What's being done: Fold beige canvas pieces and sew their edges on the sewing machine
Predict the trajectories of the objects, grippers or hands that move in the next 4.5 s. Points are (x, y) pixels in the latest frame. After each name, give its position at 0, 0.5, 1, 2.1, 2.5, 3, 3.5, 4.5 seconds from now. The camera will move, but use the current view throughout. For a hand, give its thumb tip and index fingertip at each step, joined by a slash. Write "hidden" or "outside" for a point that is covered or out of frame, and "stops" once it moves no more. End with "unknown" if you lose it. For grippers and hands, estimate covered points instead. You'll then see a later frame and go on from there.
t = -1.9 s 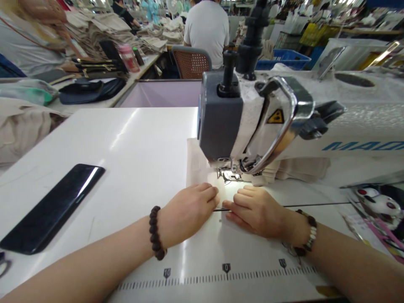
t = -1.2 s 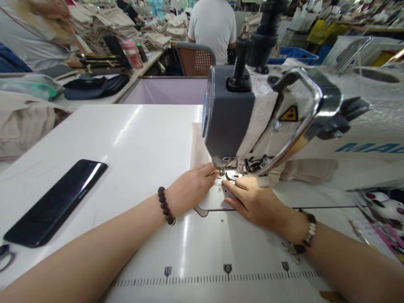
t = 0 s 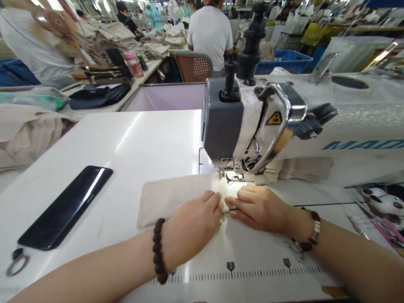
beige canvas piece: (180, 196) (180, 201) (183, 182) (176, 119) stops
left hand: (220, 219)/(219, 214) (221, 218)/(225, 220) (217, 197)/(223, 196) (204, 173)/(201, 155) (207, 176)/(208, 167) (206, 175)/(209, 165) (207, 175)/(209, 165) (188, 253)/(201, 261)
right hand: (231, 212)/(229, 205) (232, 223)/(233, 217) (227, 203)/(225, 191) (245, 187)/(242, 180) (269, 163)/(276, 169) (273, 161)/(275, 169) (274, 162)/(272, 167) outside/(268, 295)

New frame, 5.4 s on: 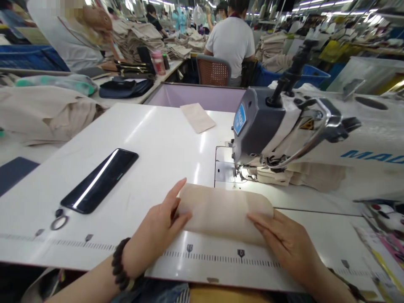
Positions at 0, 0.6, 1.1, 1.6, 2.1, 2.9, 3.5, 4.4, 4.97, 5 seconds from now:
beige canvas piece: (224, 215) (222, 214) (224, 214) (220, 212) (217, 211) (220, 212) (220, 208) (224, 167) stops
left hand: (185, 209)/(185, 180) (186, 210)/(192, 200) (186, 209)/(192, 200) (188, 206)/(190, 196) (189, 207)/(189, 197) (226, 225)/(223, 195) (213, 225)/(212, 207) (234, 185)/(234, 176) stops
right hand: (263, 224)/(248, 215) (256, 225)/(251, 211) (252, 224)/(251, 212) (253, 218)/(247, 211) (252, 216)/(246, 208) (226, 234)/(222, 205) (237, 224)/(230, 205) (246, 197)/(238, 187) stops

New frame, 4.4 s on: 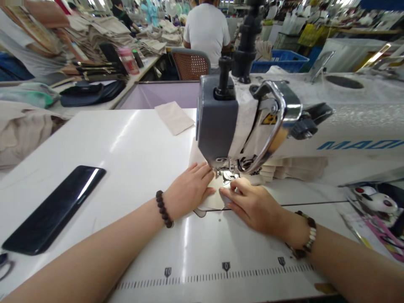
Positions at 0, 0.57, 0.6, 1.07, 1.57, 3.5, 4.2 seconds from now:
beige canvas piece: (203, 171) (202, 170) (203, 170) (202, 172) (199, 160) (177, 170) (176, 164)
left hand: (216, 189)/(215, 179) (216, 187)/(216, 177) (216, 187)/(215, 177) (215, 201)/(214, 200) (216, 192)/(216, 190) (213, 185)/(217, 184) (192, 174)/(197, 163)
right hand: (228, 202)/(220, 192) (228, 200)/(221, 190) (228, 200)/(221, 190) (227, 211)/(221, 201) (226, 197)/(221, 187) (225, 196)/(221, 182) (226, 197)/(221, 183)

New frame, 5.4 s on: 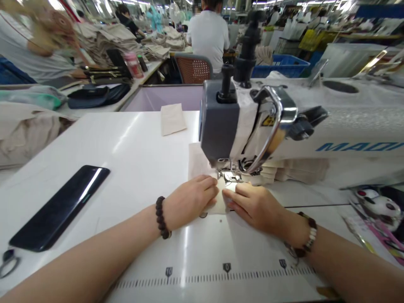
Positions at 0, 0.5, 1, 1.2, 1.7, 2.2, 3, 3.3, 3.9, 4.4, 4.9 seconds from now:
beige canvas piece: (203, 173) (203, 169) (203, 168) (202, 171) (200, 156) (200, 156) (179, 197) (180, 188) (180, 168) (178, 163) (177, 130)
left hand: (218, 199)/(217, 196) (216, 194)/(218, 192) (218, 195)/(216, 196) (217, 206)/(218, 206) (216, 185)/(218, 186) (215, 181)/(216, 182) (220, 217)/(223, 219) (217, 204)/(222, 206) (215, 180)/(220, 180) (199, 179)/(202, 175) (199, 176)/(205, 170)
right hand: (230, 202)/(224, 196) (229, 200)/(224, 191) (229, 200)/(223, 190) (228, 208)/(225, 204) (227, 194)/(221, 181) (227, 195)/(221, 184) (229, 220)/(231, 215) (228, 208)/(225, 201) (225, 197)/(221, 184) (227, 198)/(221, 184) (264, 164)/(268, 166)

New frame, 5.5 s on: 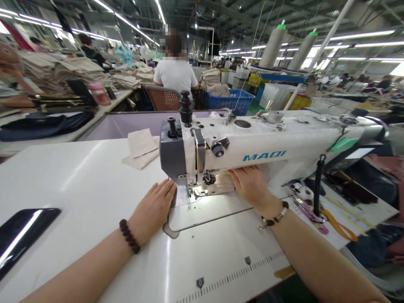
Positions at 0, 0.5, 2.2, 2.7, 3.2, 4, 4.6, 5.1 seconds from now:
beige canvas piece: hidden hidden (181, 252) (175, 259) (175, 262) (172, 262) (166, 262) (166, 263)
left hand: (172, 197)/(179, 190) (189, 223)/(202, 214) (121, 275)/(138, 267) (117, 290)/(127, 249) (118, 294)/(133, 271) (120, 285)/(132, 268) (124, 283)/(130, 262) (127, 275)/(135, 260)
right hand: (230, 171)/(227, 171) (231, 181)/(228, 178) (216, 257)/(208, 241) (212, 257)/(207, 240) (212, 259)/(205, 243) (209, 256)/(203, 240) (206, 245)/(199, 239) (209, 240)/(206, 229)

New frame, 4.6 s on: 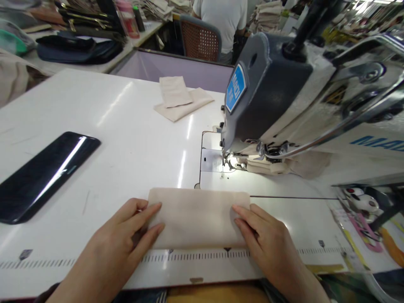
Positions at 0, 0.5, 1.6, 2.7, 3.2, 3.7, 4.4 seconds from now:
beige canvas piece: (198, 218) (199, 219) (206, 187) (210, 154) (210, 153) (209, 153) (207, 135)
left hand: (160, 222)/(163, 206) (164, 218)/(168, 206) (205, 191)/(203, 168) (220, 172)/(217, 163) (220, 170)/(217, 163) (218, 183)/(217, 184) (220, 166)/(219, 165)
right hand: (242, 218)/(231, 208) (242, 213)/(240, 201) (229, 211)/(220, 206) (235, 183)/(224, 174) (235, 181)/(224, 172) (234, 192)/(229, 191) (230, 178)/(226, 173)

